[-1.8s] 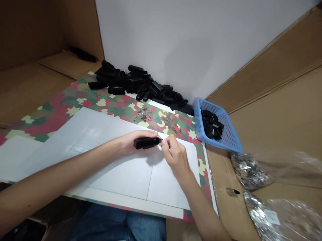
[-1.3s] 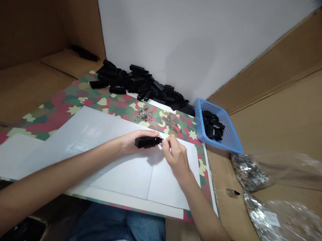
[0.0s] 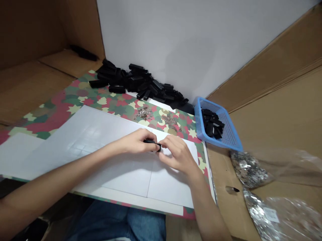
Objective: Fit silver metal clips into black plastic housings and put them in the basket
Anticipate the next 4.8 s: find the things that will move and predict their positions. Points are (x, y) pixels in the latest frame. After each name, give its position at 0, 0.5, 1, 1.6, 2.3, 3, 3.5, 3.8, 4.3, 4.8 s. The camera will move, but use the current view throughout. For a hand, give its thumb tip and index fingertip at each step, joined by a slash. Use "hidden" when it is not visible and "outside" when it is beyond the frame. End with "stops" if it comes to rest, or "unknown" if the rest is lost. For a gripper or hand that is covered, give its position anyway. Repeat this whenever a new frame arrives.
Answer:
left hand: (159, 148)/(154, 152) (160, 148)/(154, 151) (161, 143)/(156, 146) (159, 143)/(154, 148) (159, 142)/(155, 147) (158, 141)/(153, 145) (158, 143)/(156, 142) (159, 143)/(158, 142) (160, 142)/(155, 146) (157, 150)/(152, 153)
right hand: (161, 150)/(161, 151) (159, 150)/(160, 150) (159, 145)/(164, 145) (158, 144)/(160, 145) (160, 144)/(160, 145) (161, 142)/(164, 144) (163, 147)/(164, 142) (161, 149)/(162, 144) (169, 138)/(168, 139) (161, 155)/(163, 152)

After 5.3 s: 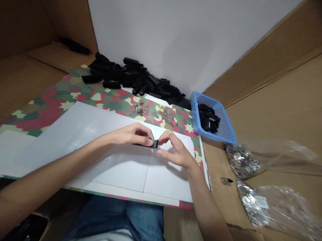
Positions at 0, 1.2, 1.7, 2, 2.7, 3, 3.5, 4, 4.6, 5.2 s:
black plastic housing: (150, 143) (148, 138) (153, 132) (155, 132) (155, 134) (156, 134) (157, 144) (159, 147) (160, 147) (161, 150)
left hand: (153, 143)/(151, 147) (136, 108)/(132, 111) (145, 124)/(144, 121) (147, 129)/(144, 126) (148, 132)/(147, 130) (149, 130)/(148, 129) (152, 143)/(153, 137) (155, 146)/(154, 141) (156, 147)/(157, 142) (156, 149)/(156, 143)
right hand: (158, 150)/(160, 145) (154, 142)/(157, 142) (160, 138)/(160, 141) (162, 138)/(161, 141) (163, 141)/(159, 144) (163, 141)/(160, 144) (157, 136)/(156, 135) (154, 141)/(155, 140) (156, 142)/(158, 141) (156, 144)/(157, 140)

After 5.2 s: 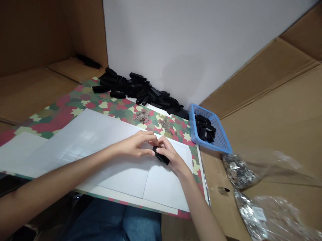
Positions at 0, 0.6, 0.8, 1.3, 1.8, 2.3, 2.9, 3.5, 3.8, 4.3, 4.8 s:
black plastic housing: (161, 155) (161, 156) (160, 157) (160, 154) (161, 147) (159, 149) (160, 149) (168, 155) (168, 156) (167, 153) (163, 144)
left hand: (157, 155)/(156, 149) (157, 156)/(156, 150) (157, 156)/(156, 151) (157, 152)/(156, 149) (157, 148)/(155, 144) (156, 148)/(153, 145) (158, 147)/(152, 147) (158, 153)/(163, 147) (157, 152)/(161, 149) (154, 148)/(157, 141) (144, 170)/(148, 159)
right hand: (156, 150)/(157, 147) (156, 150)/(158, 147) (156, 150)/(158, 148) (157, 148)/(158, 146) (155, 150)/(158, 146) (152, 152)/(159, 152) (152, 151)/(159, 151) (166, 147)/(158, 158) (164, 147)/(157, 161) (164, 144)/(157, 153) (163, 137)/(162, 142)

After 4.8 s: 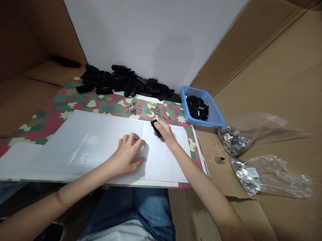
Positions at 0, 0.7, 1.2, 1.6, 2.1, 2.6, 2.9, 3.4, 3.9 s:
black plastic housing: (156, 129) (153, 130) (153, 130) (154, 129) (153, 129) (146, 155) (145, 169) (141, 173) (143, 170)
small white sticker label: hidden hidden hidden hidden hidden (128, 159) (135, 179) (133, 181) (140, 174)
left hand: (142, 156)/(145, 146) (147, 148)/(144, 145) (147, 150)/(146, 145) (147, 150)/(146, 146) (146, 143)/(144, 144) (132, 156)/(130, 157) (137, 170)/(134, 165) (137, 171)/(131, 169) (140, 168)/(135, 169)
right hand: (154, 122)/(156, 128) (151, 124)/(153, 129) (150, 124)/(154, 129) (150, 123)/(154, 129) (151, 123)/(154, 129) (156, 133)/(144, 137) (157, 146)/(142, 150) (153, 150)/(138, 152) (154, 149)/(140, 152)

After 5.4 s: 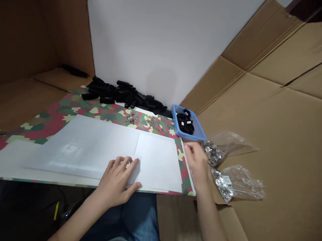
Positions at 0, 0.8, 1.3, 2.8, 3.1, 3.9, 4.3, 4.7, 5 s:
black plastic housing: (90, 96) (86, 92) (83, 88) (144, 142) (144, 142) (144, 142) (145, 137) (141, 135) (144, 133)
small silver metal clip: hidden hidden hidden (163, 126) (165, 126) (159, 134) stops
left hand: (137, 180)/(138, 162) (107, 85)/(108, 82) (90, 85)/(88, 87) (165, 125)/(159, 129) (167, 125)/(162, 129) (160, 137)/(161, 128) (144, 136)/(144, 140) (138, 131)/(143, 141) (140, 134)/(140, 134)
right hand: (188, 147)/(185, 149) (166, 139)/(162, 141) (161, 128)/(159, 132) (166, 126)/(165, 130) (165, 130)/(165, 132) (160, 135)/(160, 138) (159, 131)/(160, 134) stops

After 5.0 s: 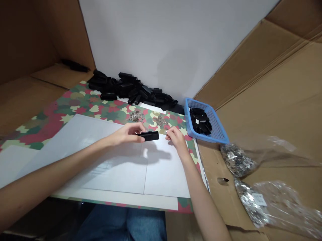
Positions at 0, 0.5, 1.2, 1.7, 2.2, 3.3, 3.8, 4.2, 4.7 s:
black plastic housing: (148, 136) (145, 141) (145, 141) (147, 143) (149, 140) (144, 141) stops
small silver metal clip: (165, 135) (156, 136) (159, 134) (154, 139) hidden hidden hidden hidden hidden
left hand: (142, 139)/(143, 138) (143, 144)/(140, 140) (142, 144)/(140, 140) (144, 146)/(142, 143) (147, 144)/(146, 142) (151, 143)/(146, 148) (151, 143)/(146, 149) (150, 140)/(143, 143) (150, 142)/(143, 143)
right hand: (167, 132)/(168, 136) (158, 136)/(160, 142) (160, 134)/(160, 137) (154, 136)/(153, 140) (154, 143)/(158, 141) (150, 146)/(152, 148) (151, 147)/(152, 148) (150, 144)/(152, 142) (152, 145)/(156, 145)

